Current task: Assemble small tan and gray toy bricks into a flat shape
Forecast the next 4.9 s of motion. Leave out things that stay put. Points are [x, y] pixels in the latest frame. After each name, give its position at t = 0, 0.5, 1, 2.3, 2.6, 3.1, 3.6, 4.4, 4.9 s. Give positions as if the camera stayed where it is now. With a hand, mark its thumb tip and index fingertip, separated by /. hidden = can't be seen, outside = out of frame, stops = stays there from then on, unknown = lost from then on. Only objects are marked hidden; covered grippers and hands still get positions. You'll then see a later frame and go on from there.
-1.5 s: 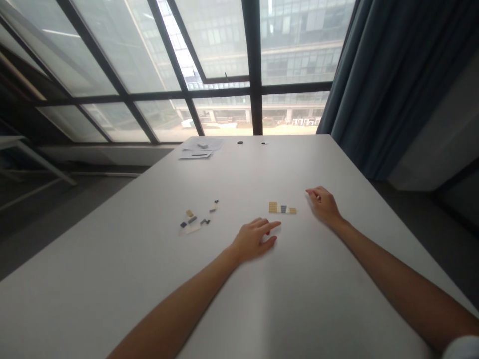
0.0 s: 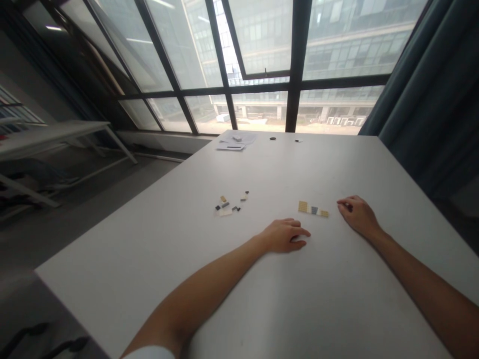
small tan brick: [223, 198] [223, 198] [223, 198] hidden [236, 190] [285, 216] [294, 223] [297, 224] [298, 223]
left hand: [305, 244]/[310, 237] [306, 246]/[310, 238] [284, 224]/[290, 214] [225, 204]/[221, 201] [236, 191]/[233, 192] [286, 220]/[284, 215] [292, 230]/[294, 224] [295, 230]/[297, 223] [294, 228]/[298, 220]
right hand: [340, 205]/[337, 204] [340, 205]/[338, 204] [340, 205]/[338, 205] [340, 205]/[339, 205] [343, 202]/[341, 200] [306, 223]/[302, 213] [297, 231]/[295, 224] [299, 229]/[298, 223] [301, 228]/[299, 224]

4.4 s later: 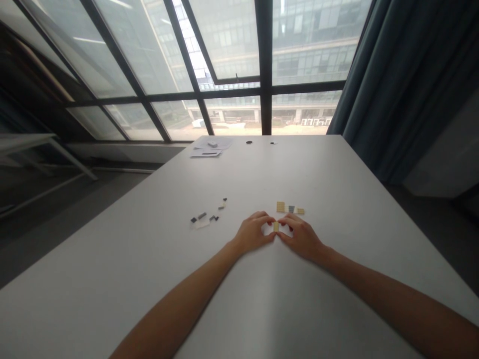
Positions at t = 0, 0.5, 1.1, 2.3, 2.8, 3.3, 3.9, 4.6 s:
small tan brick: [276, 226] [277, 226] [277, 225] [278, 218] stops
left hand: [274, 233]/[276, 225] [274, 231]/[277, 223] [274, 230]/[277, 221] [276, 223]/[276, 219] [278, 222]/[277, 218] [278, 221]/[277, 217] [278, 222]/[277, 216] [270, 219]/[273, 220]
right hand: [279, 232]/[277, 226] [280, 230]/[279, 226] [279, 228]/[281, 228] [282, 222]/[282, 225] [282, 221]/[282, 222] [282, 220]/[282, 221] [283, 220]/[283, 221] [286, 224]/[286, 232]

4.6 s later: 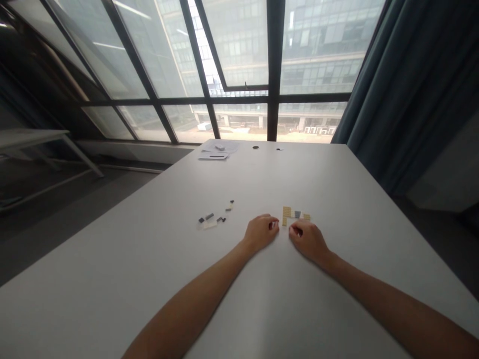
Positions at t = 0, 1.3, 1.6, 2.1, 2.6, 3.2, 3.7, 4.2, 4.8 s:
left hand: [276, 223]/[279, 224] [273, 223]/[273, 228] [273, 223]/[273, 229] [273, 224]/[273, 229] [272, 224]/[273, 229] [272, 224]/[274, 229] [272, 224]/[274, 229] [273, 224]/[273, 229] [233, 198]/[233, 195]
right hand: [292, 228]/[293, 236] [286, 243]/[288, 250] stops

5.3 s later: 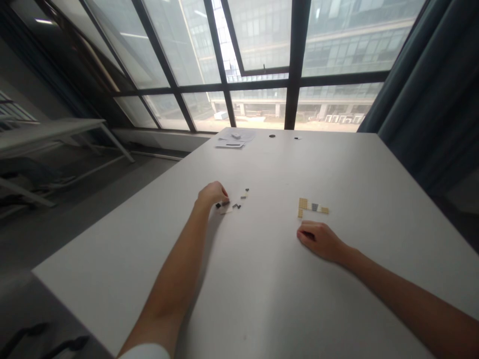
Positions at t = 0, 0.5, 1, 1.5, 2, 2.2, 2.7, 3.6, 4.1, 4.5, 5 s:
long gray brick: [226, 202] [226, 203] [259, 211] [271, 220] [270, 221] [270, 220] [293, 225] [298, 225] [299, 224] [303, 218] [307, 217]
left hand: [227, 202]/[226, 199] [228, 203]/[226, 200] [259, 209]/[258, 209] [271, 218]/[266, 219] [264, 230]/[272, 217] [266, 227]/[272, 219] [289, 232]/[292, 221] [295, 229]/[298, 221] [296, 229]/[296, 219] [297, 224]/[296, 214] [289, 218]/[289, 216]
right hand: [301, 233]/[303, 242] [300, 233]/[302, 241] [300, 233]/[302, 241] [300, 233]/[302, 241] [300, 233]/[302, 241] [300, 233]/[302, 241] [298, 230]/[296, 222] [298, 231]/[296, 222] [300, 230]/[298, 221] [305, 224]/[304, 217] [308, 222]/[310, 222]

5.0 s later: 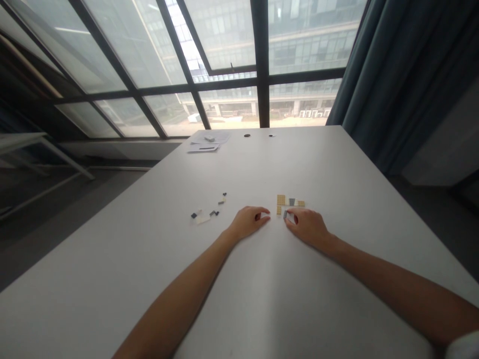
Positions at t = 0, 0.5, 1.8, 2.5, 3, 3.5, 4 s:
right hand: [288, 218]/[290, 218] [286, 216]/[288, 221] [285, 213]/[285, 216] [286, 216]/[288, 219] [276, 240]/[284, 244] stops

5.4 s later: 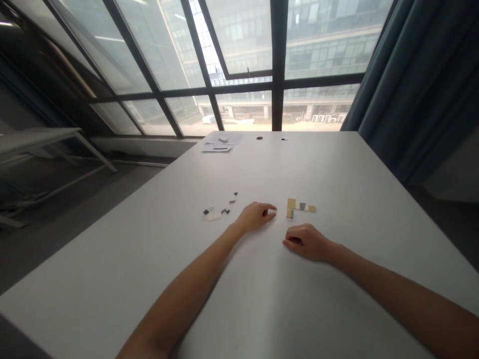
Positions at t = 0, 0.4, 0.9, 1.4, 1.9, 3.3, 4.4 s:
small white brick: [212, 208] [212, 208] [212, 206] [213, 205] [262, 219] [291, 222] [296, 215]
left hand: [273, 214]/[275, 211] [230, 194]/[227, 191] unknown
right hand: [286, 241]/[295, 247] [285, 241]/[294, 248] [285, 242]/[294, 248] [285, 241]/[293, 247] [287, 237]/[284, 238] [293, 227]/[292, 223] [299, 219]/[298, 218]

